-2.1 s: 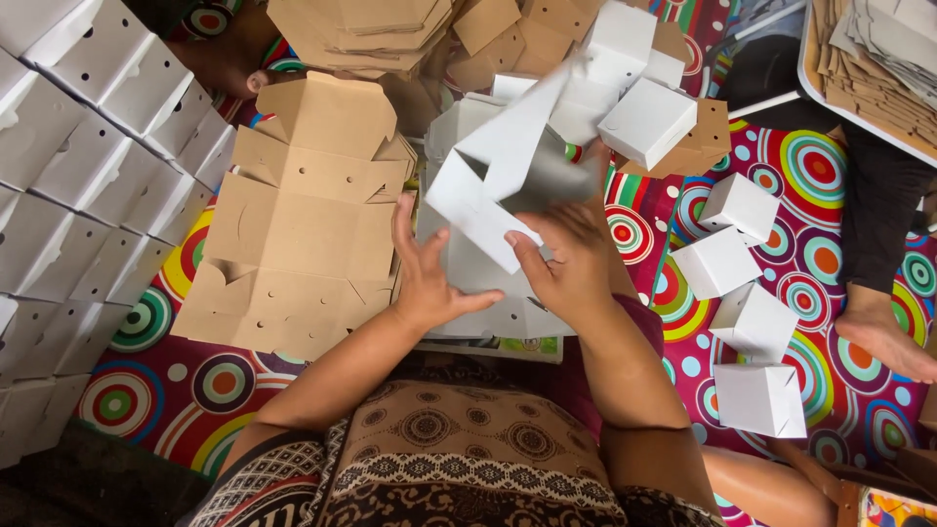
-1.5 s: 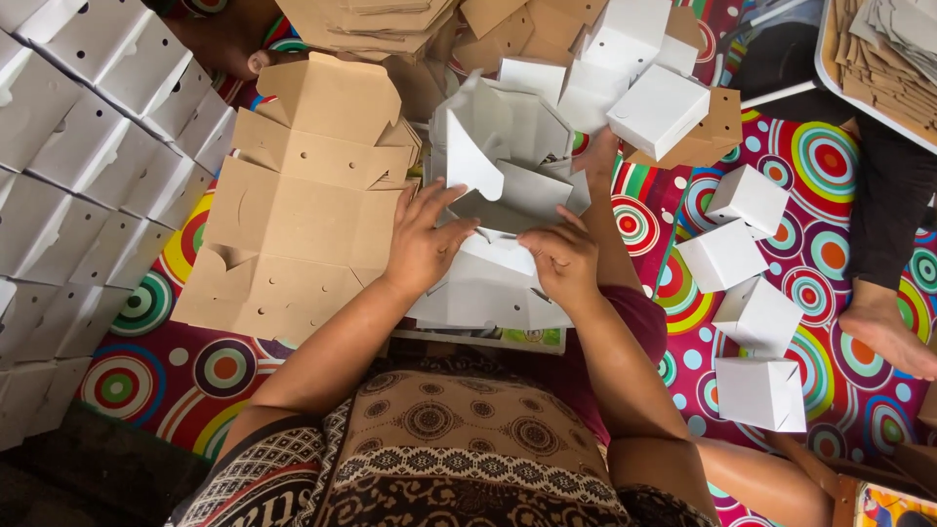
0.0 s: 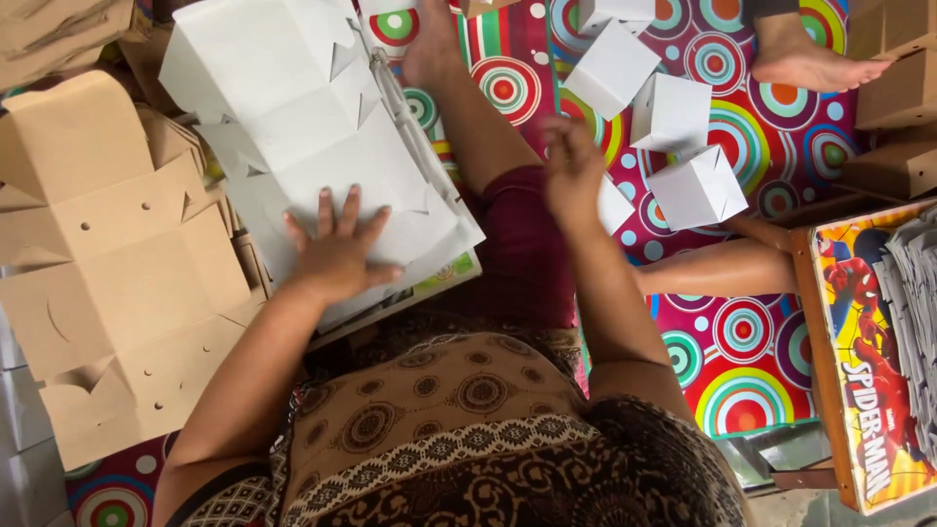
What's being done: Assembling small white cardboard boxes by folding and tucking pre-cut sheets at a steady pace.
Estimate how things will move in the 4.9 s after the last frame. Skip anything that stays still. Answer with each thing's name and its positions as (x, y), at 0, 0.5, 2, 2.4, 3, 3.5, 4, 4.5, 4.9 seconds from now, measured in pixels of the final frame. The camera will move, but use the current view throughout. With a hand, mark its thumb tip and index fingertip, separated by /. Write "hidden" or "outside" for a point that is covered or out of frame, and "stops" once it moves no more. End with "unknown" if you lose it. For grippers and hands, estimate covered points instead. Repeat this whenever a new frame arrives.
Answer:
white cardboard box: (615, 205) (589, 207) (308, 235) (281, 219) (251, 242) (324, 228) (245, 217) (288, 202) (287, 209)
left hand: (398, 258)/(385, 204) (403, 272)/(388, 217) (337, 271)/(353, 262) (330, 257)/(343, 248) (355, 270)/(355, 228) (336, 296)/(335, 235) (365, 225)/(373, 212) (368, 243)/(367, 231) (358, 226)/(372, 229)
right hand: (545, 146)/(539, 133) (593, 197)/(606, 182) (377, 227)/(373, 222) (358, 230)/(360, 219) (340, 244)/(350, 238) (453, 133)/(458, 127) (400, 217)/(380, 203) (406, 195)/(394, 187) (399, 206)/(397, 217)

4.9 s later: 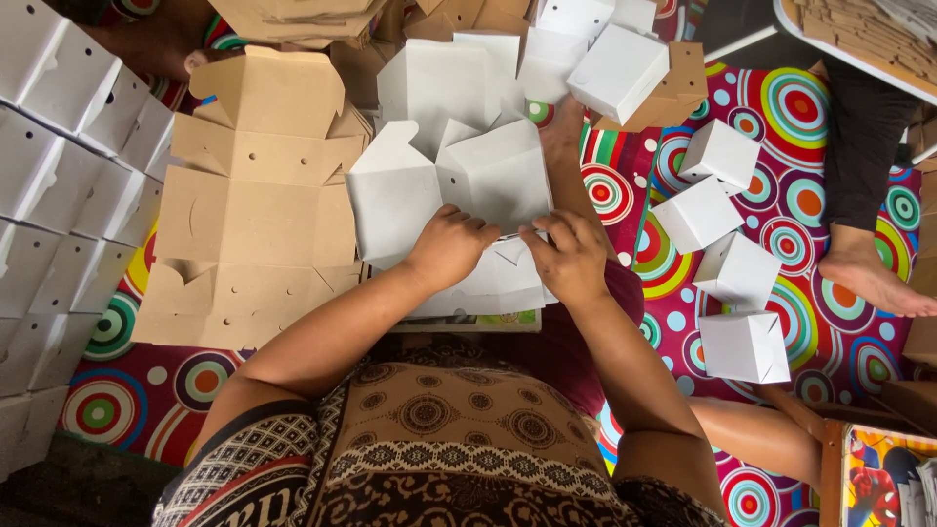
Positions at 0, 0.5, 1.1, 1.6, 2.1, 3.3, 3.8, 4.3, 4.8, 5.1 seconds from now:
white cardboard box: (457, 187) (487, 158) (542, 121) (468, 149) (468, 161) (456, 164) stops
white cardboard box: (744, 347) (744, 347) (744, 347) (744, 347) (744, 347) (744, 347) (744, 347) (744, 347) (766, 271) (595, 234)
left hand: (480, 229)/(489, 237) (486, 218)/(499, 189) (513, 159)/(500, 168) (363, 153)/(382, 123) (393, 218)/(386, 188) (473, 245)/(474, 207) (494, 147)/(475, 100) (483, 135)/(455, 91) (529, 194)/(518, 137) (584, 313)/(534, 161)
right hand: (528, 227)/(522, 234) (574, 214)/(570, 218) (598, 252)/(597, 263) (425, 289)/(419, 283) (529, 221)/(548, 198) (471, 312)/(474, 263) (463, 316)/(477, 252) (637, 255)/(687, 231) (719, 298)/(799, 306) (574, 267)/(656, 270)

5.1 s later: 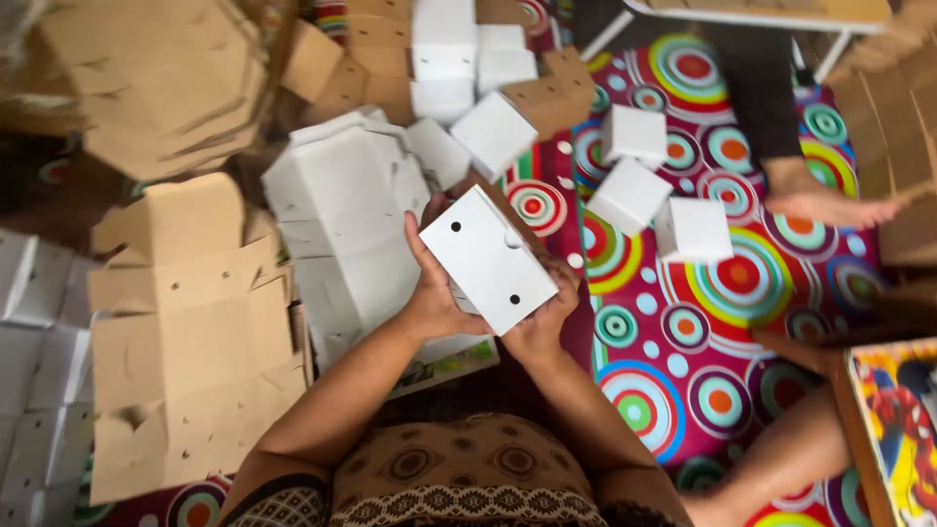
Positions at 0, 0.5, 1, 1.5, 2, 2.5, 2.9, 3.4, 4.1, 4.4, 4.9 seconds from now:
white cardboard box: (488, 259) (411, 314) (354, 293) (367, 316) (359, 304) (331, 296) (303, 291) (314, 293) (323, 294) (308, 243) (346, 268)
left hand: (504, 335)/(406, 217) (429, 358)/(377, 298) (403, 346)/(343, 276) (389, 319)/(341, 252) (351, 302)/(317, 246) (351, 314)/(289, 255) (384, 317)/(296, 280) (423, 338)/(413, 320) (332, 268)/(338, 270) (272, 216)/(259, 216) (298, 222)/(270, 206)
right hand: (486, 292)/(554, 272) (466, 301)/(448, 262) (444, 289)/(451, 254) (425, 316)/(431, 321) (475, 256)/(476, 268) (442, 286)/(449, 292) (432, 285)/(444, 290) (398, 274)/(391, 265) (433, 271)/(438, 233) (450, 293)/(462, 301) (368, 391)/(352, 380)

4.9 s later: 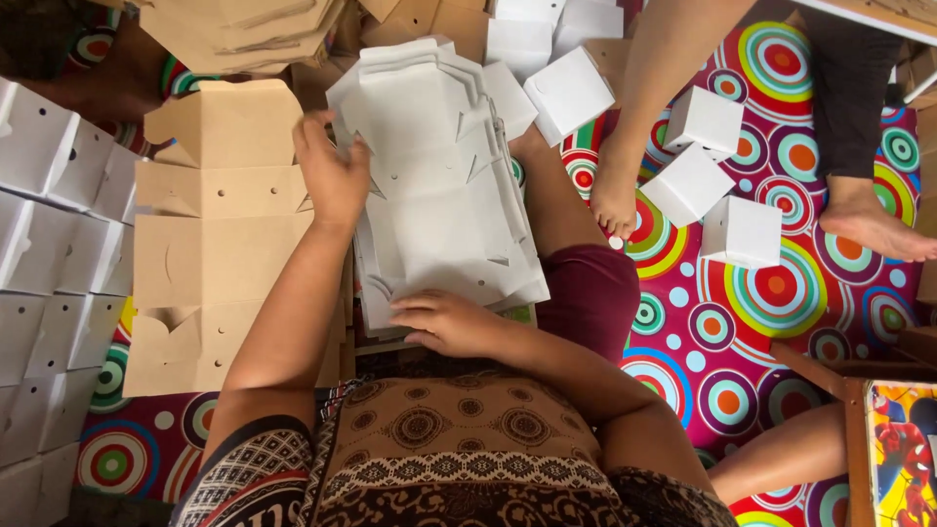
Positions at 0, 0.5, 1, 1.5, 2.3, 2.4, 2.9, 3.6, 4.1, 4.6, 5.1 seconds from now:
white cardboard box: (436, 198) (385, 93) stops
white cardboard box: (568, 95) (582, 69) (612, 46) (427, 174) (417, 205) (422, 208) (417, 215) (421, 227) (435, 189) (422, 191) (390, 178)
left hand: (367, 147)/(345, 123) (447, 273)/(437, 206) (453, 261)/(438, 186) (437, 237)/(377, 123) (413, 211)/(396, 197) (411, 212)/(392, 196) (387, 210)/(412, 207) (394, 231)/(418, 224) (365, 204)/(429, 224) (359, 213)/(429, 224) (368, 232)/(395, 197)
right hand: (408, 331)/(395, 316) (551, 123)/(590, 76) (597, 80)/(637, 70) (516, 217)/(476, 205) (484, 211)/(471, 209) (485, 212)/(473, 206) (487, 226)/(492, 221) (479, 237)/(479, 224) (504, 204)/(497, 207) (485, 224)/(492, 216) (477, 228)/(479, 204)

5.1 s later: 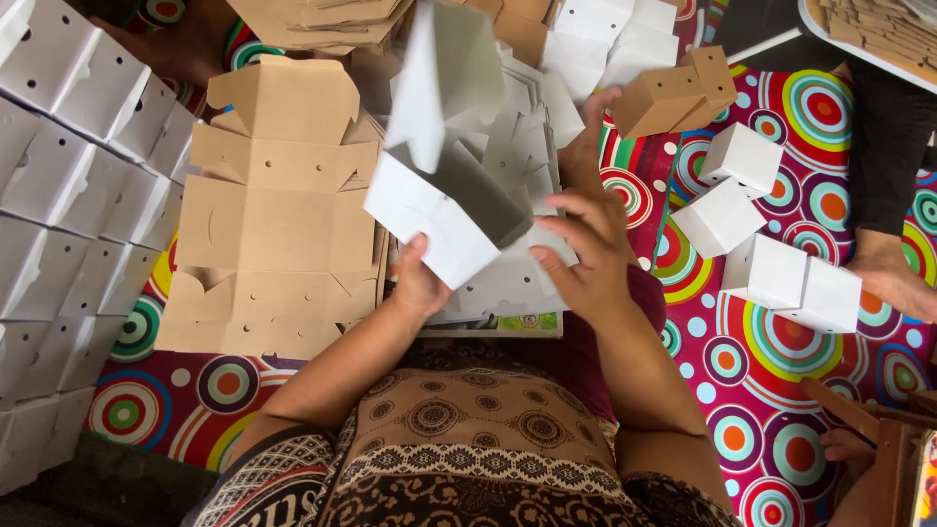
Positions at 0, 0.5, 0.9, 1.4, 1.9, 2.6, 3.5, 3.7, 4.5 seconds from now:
white cardboard box: (447, 183) (430, 181) (478, 201) (460, 159) (464, 176) (472, 97) stops
white cardboard box: hidden hidden hidden hidden hidden (617, 84) (691, 129) (715, 136) (467, 213)
left hand: (414, 232)/(442, 200) (420, 230)/(434, 194) (491, 248)/(432, 203) (397, 190)/(450, 184) (445, 204)/(399, 156) (448, 271)/(438, 200) (449, 288)/(433, 206) (450, 280)/(442, 201) (465, 248)/(425, 154)
right hand: (527, 243)/(533, 220) (519, 223)/(522, 218) (499, 213)/(512, 205) (518, 318)/(492, 236) (490, 294)/(480, 279) (525, 292)/(532, 241) (660, 59)/(617, 53) (671, 52)/(611, 50) (507, 246)/(507, 215)

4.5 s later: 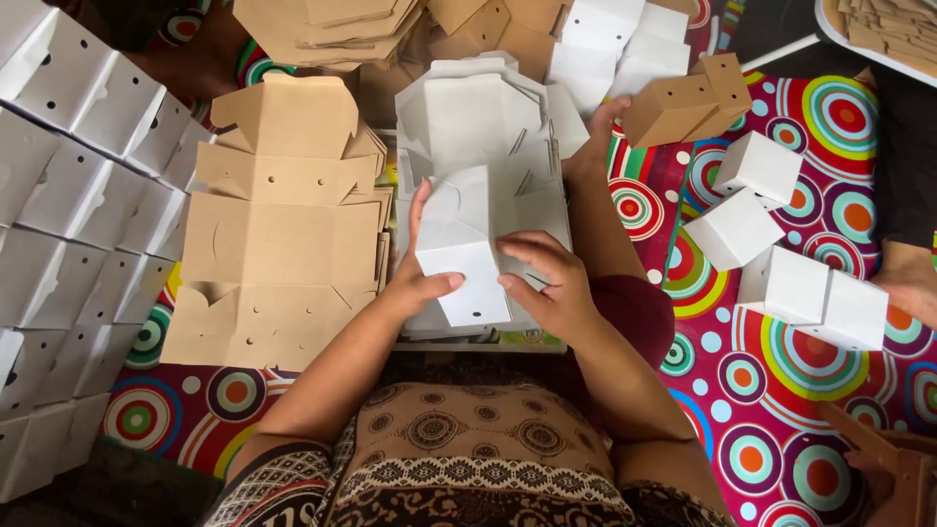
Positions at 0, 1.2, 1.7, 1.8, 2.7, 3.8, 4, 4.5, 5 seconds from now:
white cardboard box: (461, 246) (464, 250) (470, 255) (478, 257) (457, 222) (455, 213) (442, 209) (466, 178) (465, 187)
left hand: (459, 278)/(422, 184) (467, 279)/(439, 220) (480, 286)/(461, 227) (479, 290)/(460, 227) (422, 206)/(415, 205) (380, 210)/(417, 201) (381, 221)/(396, 196) (493, 295)/(435, 233) (457, 242)/(459, 236)
right hand: (501, 278)/(501, 248) (525, 243)/(517, 227) (512, 254)/(503, 256) (512, 256)/(505, 261) (494, 269)/(499, 273) (492, 255)/(503, 244) (504, 256)/(516, 263) (479, 230)/(482, 222) (490, 243)/(485, 246)

